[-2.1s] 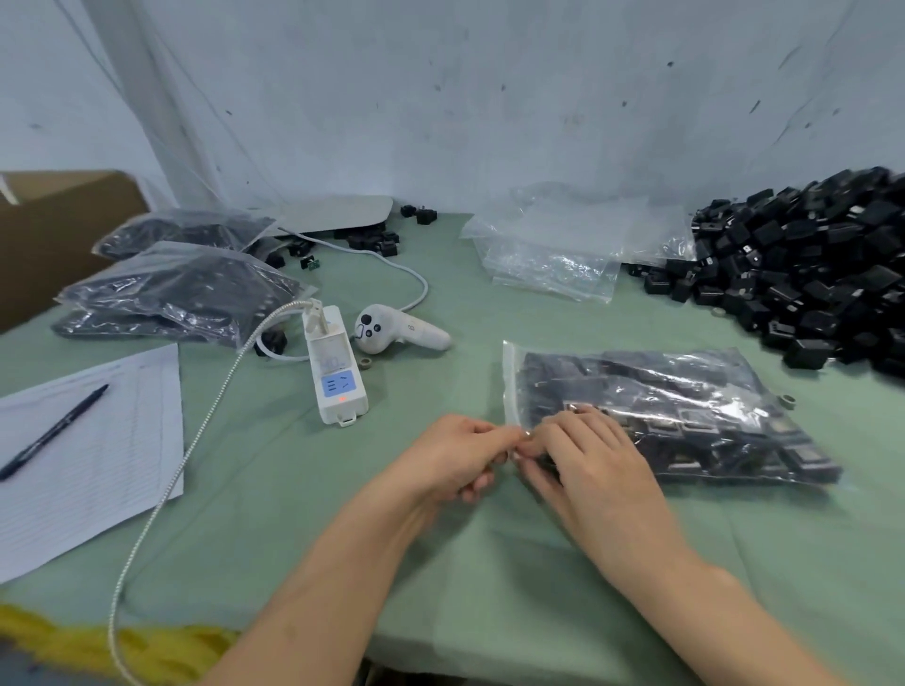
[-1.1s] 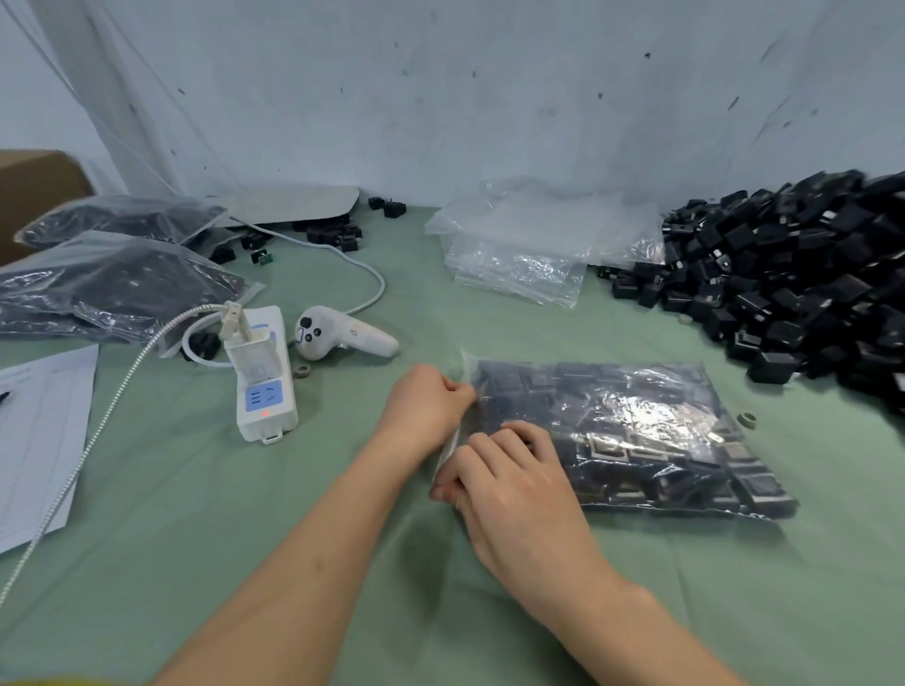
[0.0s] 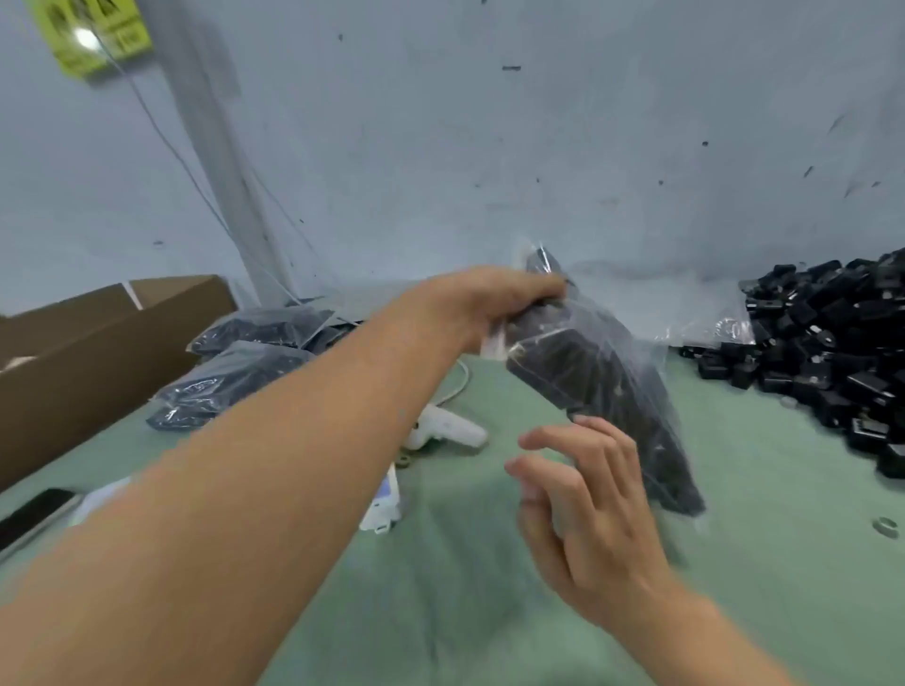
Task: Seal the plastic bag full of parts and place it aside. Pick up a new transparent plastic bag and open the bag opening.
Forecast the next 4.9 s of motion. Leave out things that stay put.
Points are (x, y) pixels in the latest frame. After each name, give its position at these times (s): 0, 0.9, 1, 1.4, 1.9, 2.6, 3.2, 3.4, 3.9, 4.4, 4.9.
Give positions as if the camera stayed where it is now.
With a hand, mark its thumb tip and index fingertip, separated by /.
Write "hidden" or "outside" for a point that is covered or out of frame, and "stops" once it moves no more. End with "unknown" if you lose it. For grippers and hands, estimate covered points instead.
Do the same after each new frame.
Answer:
clear plastic bag full of black parts: (601, 379) (310, 383) stops
transparent zip bag: (587, 350) (587, 350) (587, 350) (587, 350) (590, 353) (759, 597) (818, 622) (799, 597) stops
left hand: (564, 303)/(554, 309) (262, 337)/(272, 337) (312, 314)/(321, 317) (640, 374)/(642, 381) (623, 372)/(613, 373) (629, 595)/(648, 614) (713, 664)/(728, 648) (715, 657)/(718, 641) outside/(889, 388) outside outside
right hand: (533, 476)/(519, 458) (362, 331)/(354, 313) (406, 326)/(398, 303) (719, 400)/(709, 384) (735, 393)/(721, 376) outside outside/(899, 410) (790, 540)/(777, 490) outside outside outside

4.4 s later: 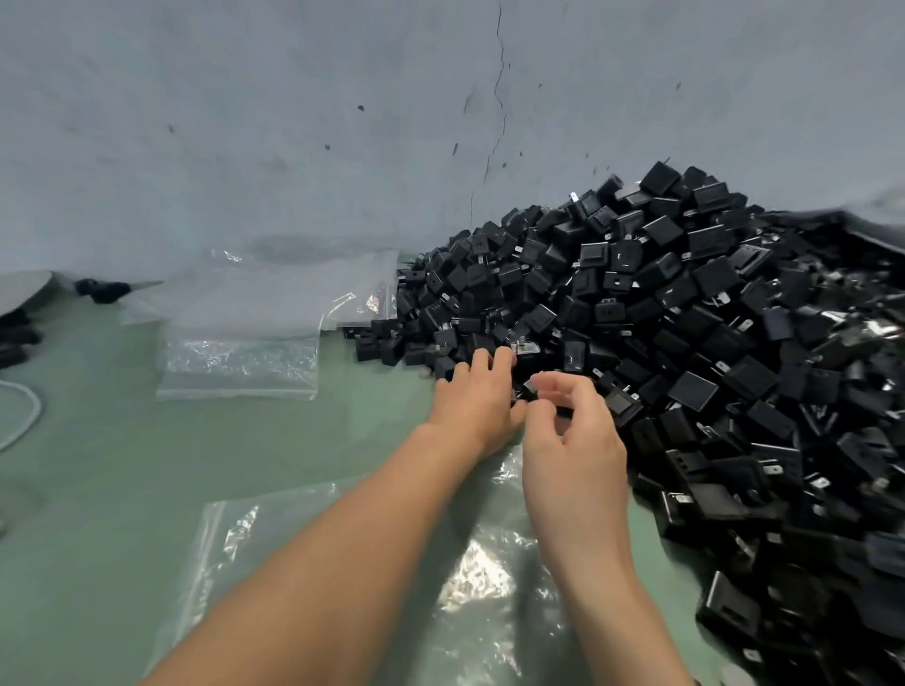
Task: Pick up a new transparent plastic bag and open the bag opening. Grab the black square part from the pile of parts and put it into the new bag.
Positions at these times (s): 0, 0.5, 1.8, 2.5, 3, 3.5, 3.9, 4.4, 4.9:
transparent zip bag: (417, 587) (417, 587) (417, 587) (450, 595) (440, 596) (447, 600) (467, 602) (462, 614) (431, 579)
handful of black square parts: hidden (505, 369) (504, 374) (21, 584) (23, 574) (91, 514) (133, 508) (25, 565) (25, 565)
left hand: (522, 400)/(508, 363) (524, 391)/(511, 354) (517, 382)/(515, 367) (3, 545)/(63, 508) outside/(57, 510) (114, 507)/(99, 487) (159, 489)/(173, 466) (187, 561)/(212, 613) (150, 601)/(134, 650)
right hand: (541, 401)/(528, 378) (564, 400)/(551, 378) (537, 438)/(521, 428) (90, 655)/(226, 582) (176, 594)/(196, 631) (176, 609)/(188, 638) (204, 629)/(206, 676) (181, 609)/(202, 636) (250, 521)/(250, 553)

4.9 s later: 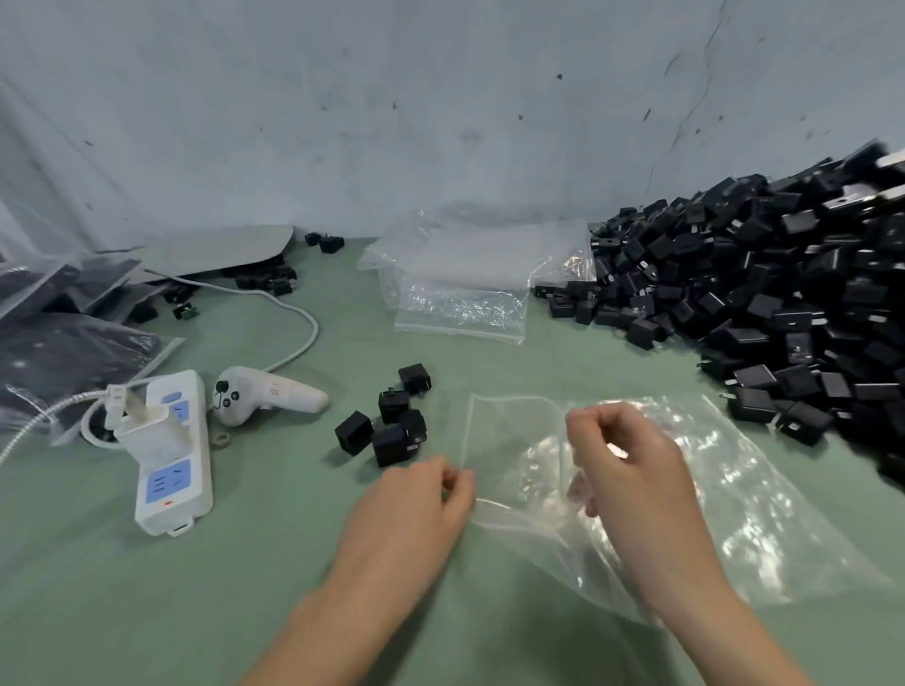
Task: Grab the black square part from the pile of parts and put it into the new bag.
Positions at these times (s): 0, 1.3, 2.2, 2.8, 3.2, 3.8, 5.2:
transparent zip bag: (651, 506) (650, 495) (611, 476) (611, 479) (608, 477) (608, 477) (606, 468)
handful of black square parts: (390, 421) (459, 428) (525, 500) (528, 500) (534, 501) (536, 494) hidden
left hand: (468, 462)/(450, 495) (468, 375)/(475, 386) (485, 431)/(499, 407) (496, 478)/(525, 444) (526, 442)/(550, 448) (521, 436)/(556, 442) unknown
right hand: (571, 414)/(566, 437) (497, 450)/(504, 478) (564, 392)/(543, 406) (582, 433)/(555, 420) (590, 439)/(558, 424) (590, 436)/(560, 421) (509, 441)/(475, 407)

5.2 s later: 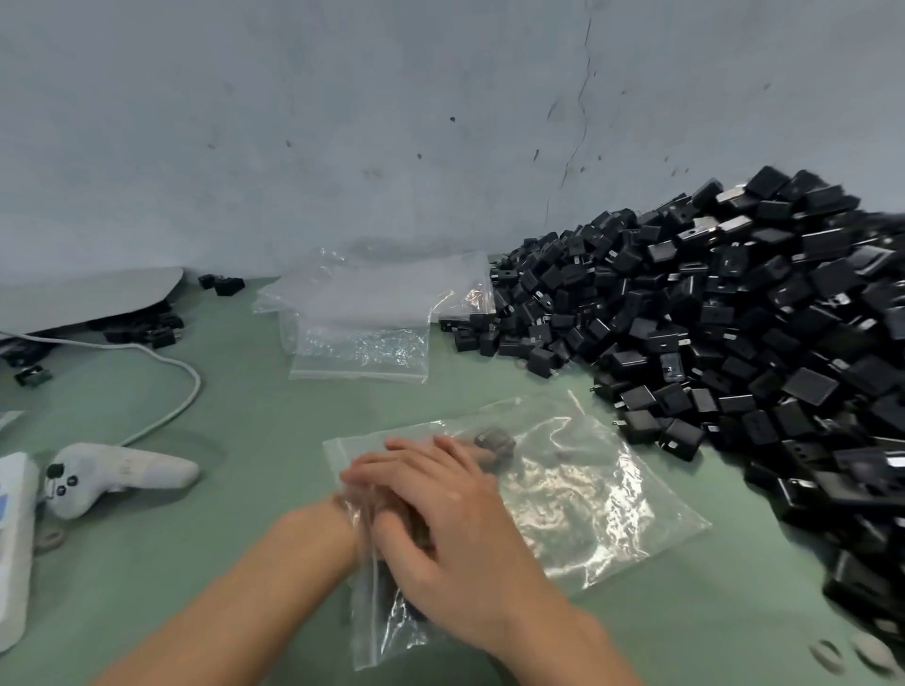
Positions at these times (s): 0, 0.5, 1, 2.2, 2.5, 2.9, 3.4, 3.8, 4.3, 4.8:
transparent zip bag: (495, 516) (498, 515) (470, 525) (425, 541) (418, 538) (417, 552) (421, 542) (417, 542) (421, 531) (425, 529)
handful of black square parts: hidden hidden (436, 576) (408, 606) (398, 602) (401, 619) (399, 569) (440, 522) (440, 525) (449, 511)
right hand: (381, 505)/(345, 469) (473, 459)/(451, 424) (520, 427)/(497, 397) (599, 429)/(577, 410) (565, 426)/(547, 424) (582, 406)/(560, 382) (519, 457)/(496, 432) (519, 457)/(496, 429) (537, 456)/(509, 435) (543, 459)/(518, 450)

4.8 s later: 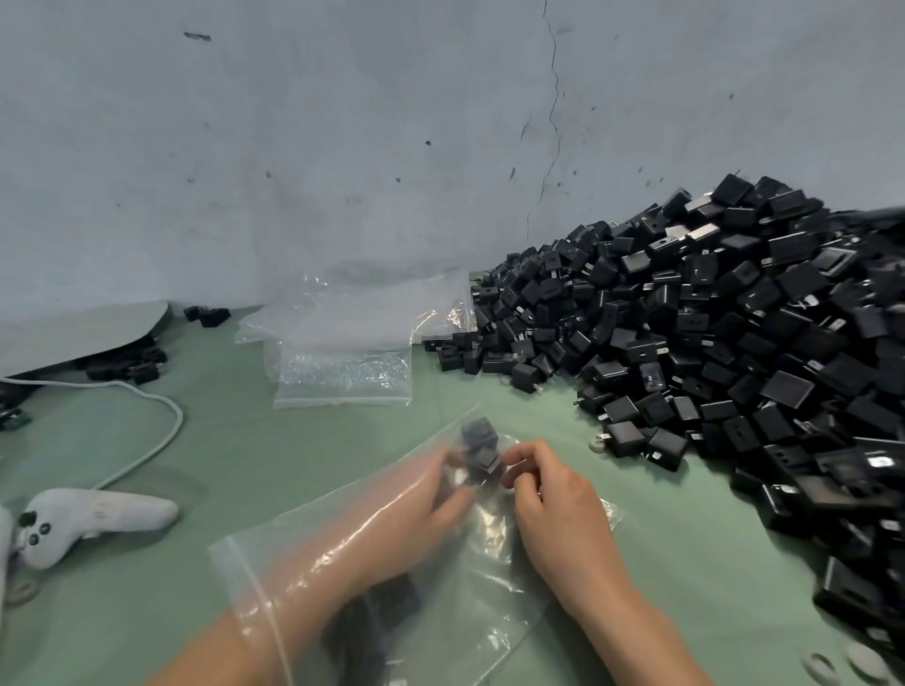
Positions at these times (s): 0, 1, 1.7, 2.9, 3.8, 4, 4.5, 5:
handful of black square parts: (431, 537) (471, 448) (458, 480) (496, 455) (486, 466) (492, 467) (508, 467) (513, 461)
left hand: (477, 486)/(479, 469) (475, 473)/(483, 451) (467, 512)/(461, 493) (500, 512)/(514, 498) (439, 554)/(455, 529) (469, 524)/(481, 511) (504, 526)/(521, 498) (485, 533)/(532, 517)
right hand: (526, 478)/(500, 470) (515, 473)/(491, 443) (519, 473)/(497, 431) (549, 471)/(524, 459) (550, 464)/(539, 453) (553, 464)/(537, 449) (560, 468)/(534, 445) (565, 470)/(532, 450)

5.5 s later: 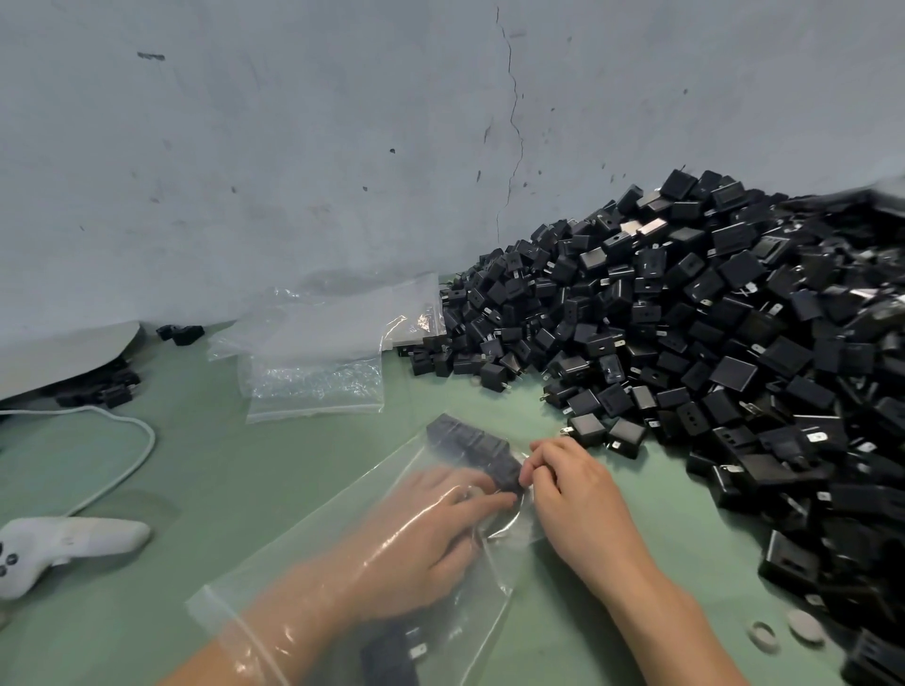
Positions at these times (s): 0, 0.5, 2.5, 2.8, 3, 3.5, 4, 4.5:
transparent zip bag: (382, 573) (383, 572) (400, 578) (397, 577) (397, 580) (396, 586) (378, 584) (364, 563)
handful of black square parts: (475, 453) (478, 448) hidden (487, 446) (493, 447) (491, 447) (501, 472) (501, 472)
right hand: (544, 471)/(525, 487) (551, 465)/(528, 473) (296, 555)/(299, 565) (541, 425)/(521, 404) (576, 455)/(561, 448) (581, 460)/(555, 472) (610, 469)/(580, 476) (570, 441)/(607, 393)

